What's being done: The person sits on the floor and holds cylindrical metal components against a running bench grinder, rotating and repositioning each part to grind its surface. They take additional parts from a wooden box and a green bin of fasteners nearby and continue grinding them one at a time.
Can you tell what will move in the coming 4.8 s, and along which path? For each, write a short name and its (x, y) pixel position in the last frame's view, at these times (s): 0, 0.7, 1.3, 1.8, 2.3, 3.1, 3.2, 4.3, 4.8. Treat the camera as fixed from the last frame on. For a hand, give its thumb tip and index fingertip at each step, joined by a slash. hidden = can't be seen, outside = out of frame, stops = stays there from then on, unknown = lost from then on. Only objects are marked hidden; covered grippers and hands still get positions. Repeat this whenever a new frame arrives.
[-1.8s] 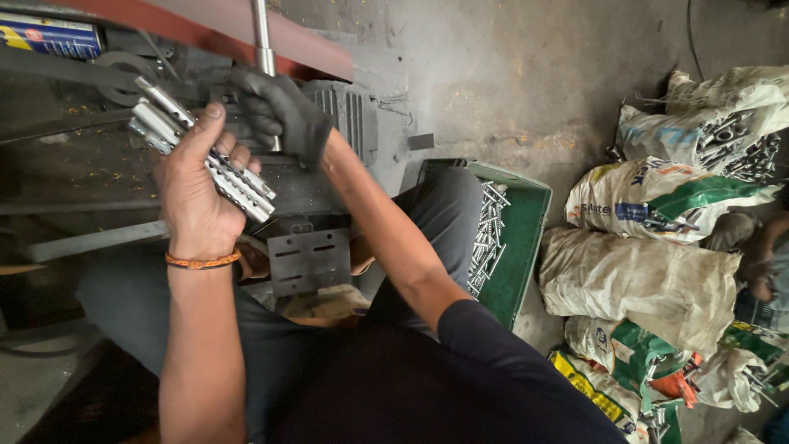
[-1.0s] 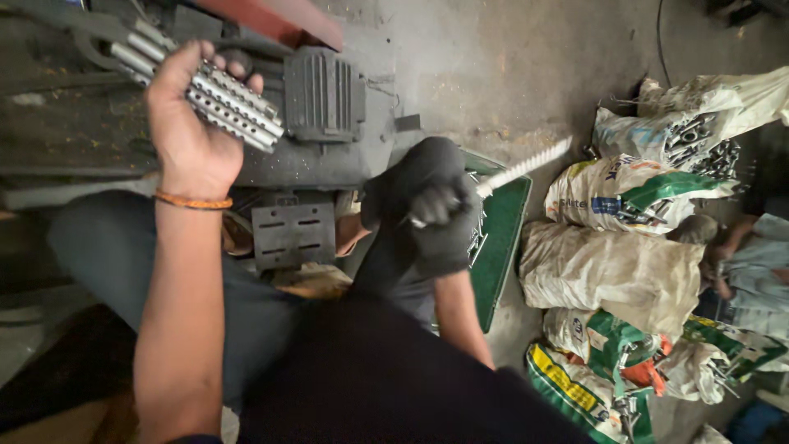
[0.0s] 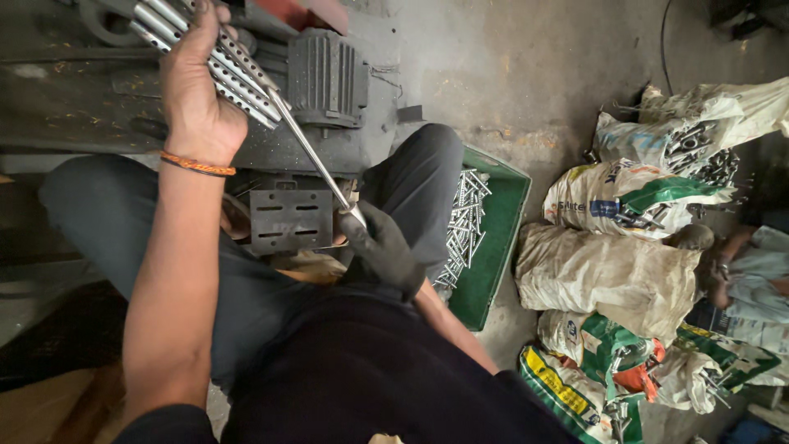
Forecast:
bundle of perforated metal tubes: (207, 59) (271, 80) (177, 59) (173, 55) (175, 54) (175, 53) (174, 53) (177, 55) (181, 53)
pointed steel rod with handle: (339, 197) (342, 174) (290, 65) (272, 65) (274, 62) (268, 56) (265, 56) (263, 16) outside
perforated metal tube: (239, 54) (299, 61) (284, 2) (270, 5) (273, 7) outside outside outside outside
left hand: (201, 3)/(213, 15) (312, 81)/(292, 72) outside/(179, 21) outside/(171, 16) outside/(176, 14) outside/(176, 18) outside/(176, 20) outside/(175, 22) outside/(180, 17)
right hand: (346, 222)/(337, 221) (328, 203)/(331, 205) (267, 95)/(274, 108) (248, 97)/(253, 108) (249, 95)/(252, 108) (242, 89)/(244, 104) (240, 89)/(242, 102) (237, 40)/(242, 57) (234, 13)/(243, 40)

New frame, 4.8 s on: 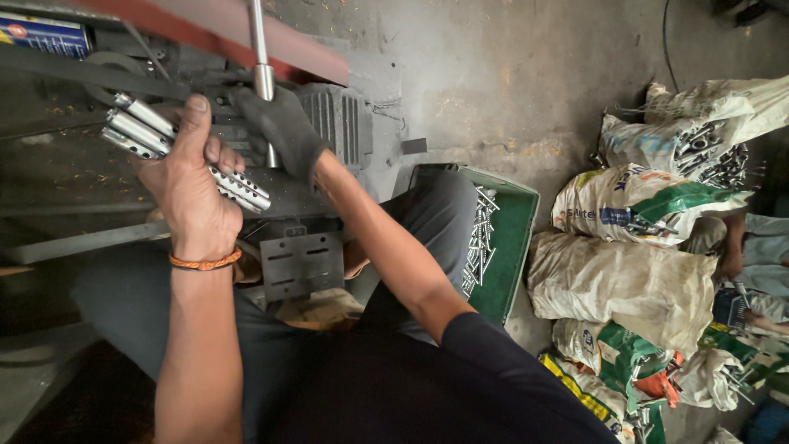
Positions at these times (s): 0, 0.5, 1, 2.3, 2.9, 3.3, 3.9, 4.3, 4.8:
bundle of perforated metal tubes: (187, 154) (190, 156) (188, 155) (194, 155) (219, 127) (234, 165) (257, 161) (273, 166) (203, 153)
pointed steel rod with handle: (263, 69) (263, 56) (263, 54) (275, 123) (288, 156) (341, 209) (383, 258) (379, 258) (302, 154)
perforated metal tube: (258, 25) (259, 17) (262, 17) (265, 68) (261, 98) (262, 110) (290, 146) (289, 124) (275, 77)
left hand: (200, 100)/(184, 117) (204, 101)/(190, 124) (201, 104)/(185, 124) (212, 104)/(193, 123) (232, 132)/(226, 101) (268, 141)/(272, 124) (257, 112)/(272, 132) (311, 140)/(295, 145) (221, 99)/(215, 110)
right hand: (236, 92)/(246, 115) (238, 76)/(239, 92) (238, 72)/(261, 99) (258, 179)/(261, 179) (278, 193)/(279, 201) (342, 247)/(338, 229) (405, 290)/(385, 292) (380, 278)/(371, 280) (288, 186)/(293, 189)

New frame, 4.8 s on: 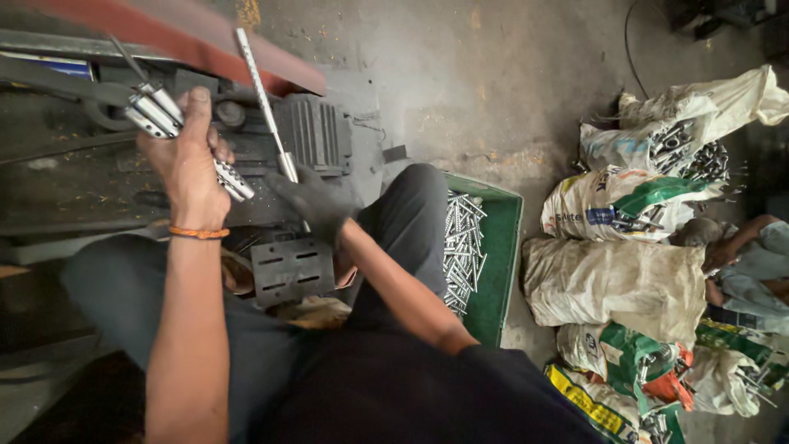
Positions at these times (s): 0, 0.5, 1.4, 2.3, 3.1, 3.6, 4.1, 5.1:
bundle of perforated metal tubes: (189, 142) (182, 142) (181, 140) (205, 142) (244, 145) (246, 153) (271, 157) (172, 139)
pointed steel rod with handle: (282, 150) (272, 137) (251, 85) (243, 79) (453, 284) (357, 254) (349, 230) (261, 133)
perforated metal tube: (255, 81) (261, 85) (245, 44) (232, 36) hidden hidden hidden hidden
perforated metal tube: hidden hidden hidden hidden hidden (274, 144) (291, 127) (253, 85)
left hand: (204, 93)/(199, 105) (190, 88)/(186, 104) (188, 87)/(181, 103) (200, 98)/(207, 118) (246, 109)/(253, 107) (242, 106)/(251, 114) (306, 142)/(300, 143) (163, 83)/(165, 111)
right hand: (271, 180)/(276, 185) (255, 166)/(266, 176) (225, 105)/(233, 129) (224, 97)/(224, 113) (466, 254)/(472, 273) (360, 287)/(356, 281) (342, 256)/(342, 261) (242, 164)/(249, 173)

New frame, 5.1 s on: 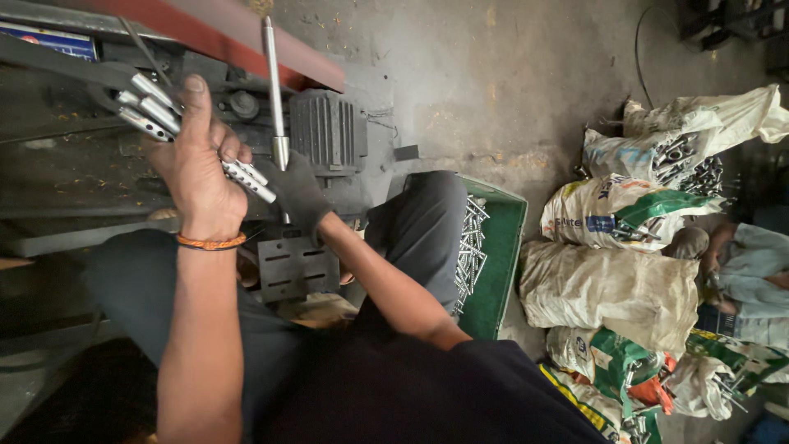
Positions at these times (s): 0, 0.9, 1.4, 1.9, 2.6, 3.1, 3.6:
pointed steel rod with handle: (279, 130) (279, 128) (270, 121) (267, 109) (269, 87) (273, 73) (275, 61)
perforated metal tube: (274, 79) (276, 81) (266, 68) (263, 55) (267, 38) (271, 34) (273, 29)
left hand: (193, 82)/(190, 108) (200, 84)/(190, 106) (201, 85)/(182, 103) (199, 84)/(189, 105) (204, 84)/(191, 106) (209, 85)/(196, 110) (212, 87)/(196, 111)
right hand: (258, 161)/(264, 170) (257, 162)/(259, 172) (250, 152)/(254, 166) (244, 141)/(244, 155) (245, 111)/(250, 130) (243, 93)/(255, 117) (251, 75)/(254, 97)

